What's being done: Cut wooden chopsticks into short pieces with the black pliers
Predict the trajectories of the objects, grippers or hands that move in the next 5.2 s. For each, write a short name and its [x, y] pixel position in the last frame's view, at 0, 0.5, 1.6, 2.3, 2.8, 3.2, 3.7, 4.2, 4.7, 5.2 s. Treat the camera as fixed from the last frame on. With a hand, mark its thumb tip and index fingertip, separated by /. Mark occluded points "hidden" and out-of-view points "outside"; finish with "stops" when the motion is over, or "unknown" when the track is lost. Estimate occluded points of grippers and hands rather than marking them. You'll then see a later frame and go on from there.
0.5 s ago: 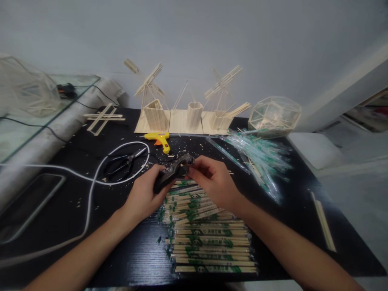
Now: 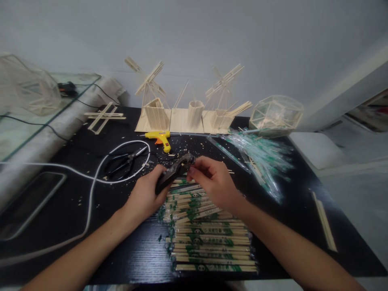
black pliers: [173, 171] [173, 171] [173, 171] [172, 168] [172, 167] [175, 171] [175, 173] [173, 167] [165, 161] [166, 163]
shorter wooden chopstick: [193, 167] [193, 167] [192, 166] [190, 165] [197, 169] [212, 170] [211, 176] [219, 150] [220, 143] [230, 165]
left hand: [169, 182]/[166, 182] [167, 183]/[162, 185] [166, 183]/[162, 185] [167, 180]/[161, 184] [162, 178]/[159, 180] [163, 181]/[159, 180] [165, 180]/[161, 176] [163, 179]/[159, 174] [166, 171]/[160, 175] [168, 172]/[163, 176]
right hand: [186, 168]/[189, 176] [186, 169]/[190, 177] [186, 167]/[190, 177] [188, 166]/[188, 176] [187, 171]/[185, 166] [189, 173]/[186, 169] [189, 175]/[187, 177] [213, 150]/[212, 152] [219, 141]/[210, 141] [198, 166]/[196, 170]

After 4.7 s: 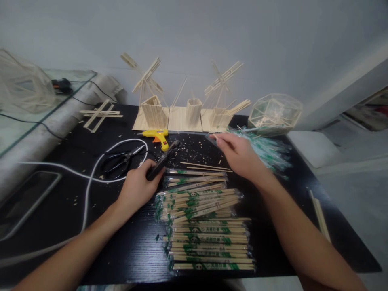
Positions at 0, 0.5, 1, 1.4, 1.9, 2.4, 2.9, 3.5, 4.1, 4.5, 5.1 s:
black pliers: [162, 160] [164, 162] [165, 163] [164, 167] [162, 165] [153, 160] [157, 144] [201, 125] [198, 129] [197, 124] [198, 123]
shorter wooden chopstick: [218, 141] [228, 164] [221, 168] [192, 181] [189, 184] [199, 163] [202, 154] stops
long wooden chopstick: [207, 170] [207, 170] [209, 167] [192, 181] [189, 185] [195, 163] [205, 150] [205, 151] [204, 153] stops
left hand: [163, 170]/[158, 174] [166, 171]/[160, 175] [167, 171]/[162, 175] [173, 179]/[171, 181] [175, 179]/[168, 185] [168, 167]/[161, 180] [175, 159]/[170, 165] [205, 150]/[197, 147] [204, 154]/[197, 148] [203, 153]/[197, 147] [203, 149]/[199, 146]
right hand: [217, 140]/[208, 140] [196, 165]/[194, 168] [201, 163]/[199, 167] [183, 179]/[182, 184] [178, 183]/[177, 186] [189, 167]/[179, 162] [198, 152]/[195, 157] [200, 153]/[200, 162] [193, 162]/[194, 166] stops

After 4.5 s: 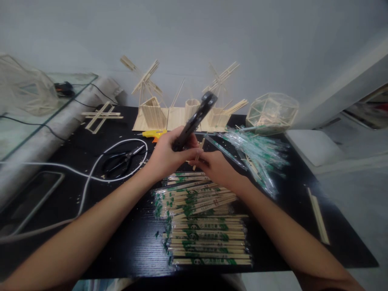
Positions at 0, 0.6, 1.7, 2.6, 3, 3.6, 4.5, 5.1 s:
black pliers: [193, 124] [195, 123] [198, 127] [174, 138] [182, 142] stops
left hand: [200, 151]/[194, 146] [200, 148]/[196, 145] [201, 149]/[195, 146] [160, 148]/[165, 136] [164, 148]/[170, 135] [163, 147]/[168, 138] [160, 147]/[165, 137] [160, 145]/[165, 136]
right hand: [191, 161]/[192, 165] [192, 160]/[193, 164] [194, 156]/[194, 145] [196, 151]/[194, 150] [195, 153]/[192, 151] [194, 153]/[190, 150] [195, 154]/[190, 151] [194, 155]/[193, 153]

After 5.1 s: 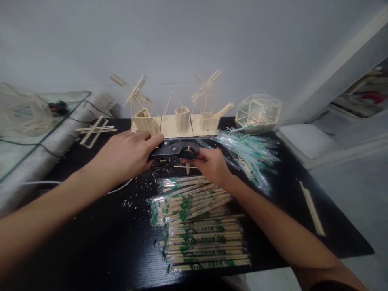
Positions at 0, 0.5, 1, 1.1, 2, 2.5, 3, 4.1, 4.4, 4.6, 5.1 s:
black pliers: [172, 149] [171, 149] [171, 149] [167, 144] [174, 177] [169, 174] [165, 169] [161, 182] [158, 188] [159, 186] [163, 176]
shorter wooden chopstick: [187, 163] [187, 164] [188, 164] [197, 164] [209, 162] [207, 164] [202, 168] stops
long wooden chopstick: [188, 160] [188, 161] [189, 160] [188, 145] [201, 197] [198, 193] [183, 173] [172, 188] [167, 195] [170, 191] [189, 197]
left hand: [152, 154]/[156, 145] [147, 155]/[155, 149] [148, 155]/[153, 149] [147, 152]/[151, 144] [171, 182]/[162, 191] [169, 177]/[159, 190] [165, 172]/[157, 188] [154, 190]/[160, 180] [148, 196]/[160, 181] [150, 192]/[160, 182] [159, 182]/[154, 190]
right hand: [185, 160]/[184, 159] [183, 160]/[182, 158] [184, 159]/[184, 159] [189, 159]/[187, 158] [206, 163]/[204, 162] [190, 171]/[187, 171] [176, 166]/[176, 175] [169, 187]/[170, 200] [167, 192]/[170, 209] [168, 187]/[169, 203] [172, 173]/[177, 189]

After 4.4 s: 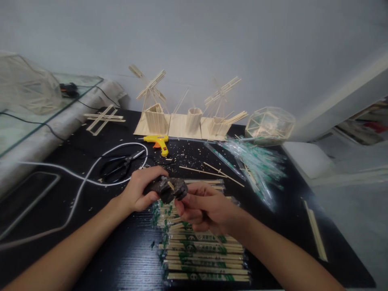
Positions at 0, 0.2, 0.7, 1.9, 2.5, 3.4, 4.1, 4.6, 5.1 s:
black pliers: [166, 188] [167, 185] [171, 175] [179, 175] [177, 169] [179, 170] [178, 170] [175, 167] [173, 164]
shorter wooden chopstick: [224, 175] [224, 175] [224, 175] [224, 175] [224, 175] [224, 175] [217, 168] [208, 173] [199, 171]
long wooden chopstick: [180, 198] [183, 194] [202, 202] [208, 220] [245, 179] hidden hidden hidden hidden
thin wooden chopstick: [203, 172] [203, 172] [203, 172] [203, 172] [203, 172] [203, 172] [203, 172] [209, 177] [202, 177]
left hand: [157, 195]/[168, 180] [159, 191]/[167, 181] [167, 181]/[159, 188] [174, 178]/[161, 195] [174, 173]/[160, 190] [175, 173]/[163, 190] [175, 174]/[163, 190] [173, 172]/[161, 189] [172, 169]/[162, 185]
right hand: [182, 195]/[182, 213] [182, 189]/[180, 207] [187, 175]/[189, 192] [189, 184]/[184, 166] [231, 159]/[222, 152] [211, 162]/[214, 161] [209, 165]/[207, 166] [189, 177]/[187, 175] [203, 171]/[200, 170]

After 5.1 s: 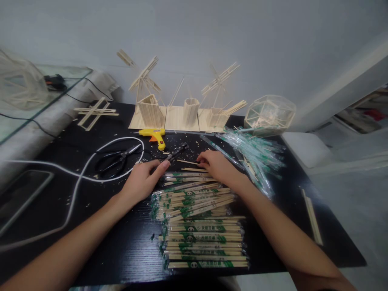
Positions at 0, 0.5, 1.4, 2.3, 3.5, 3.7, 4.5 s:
black pliers: [169, 158] [165, 153] [161, 151] [173, 159] stops
shorter wooden chopstick: [195, 163] [196, 163] [190, 152] [195, 157] [187, 157] [188, 157] [190, 159]
left hand: [168, 162]/[159, 179] [164, 160]/[157, 174] [161, 158]/[159, 160] [170, 169]/[165, 167] [170, 170]/[167, 171] [171, 171]/[164, 176] [171, 170]/[159, 180]
right hand: [201, 163]/[198, 163] [202, 161]/[200, 164] [192, 156]/[189, 161] [187, 160]/[188, 159] [185, 161]/[187, 164] stops

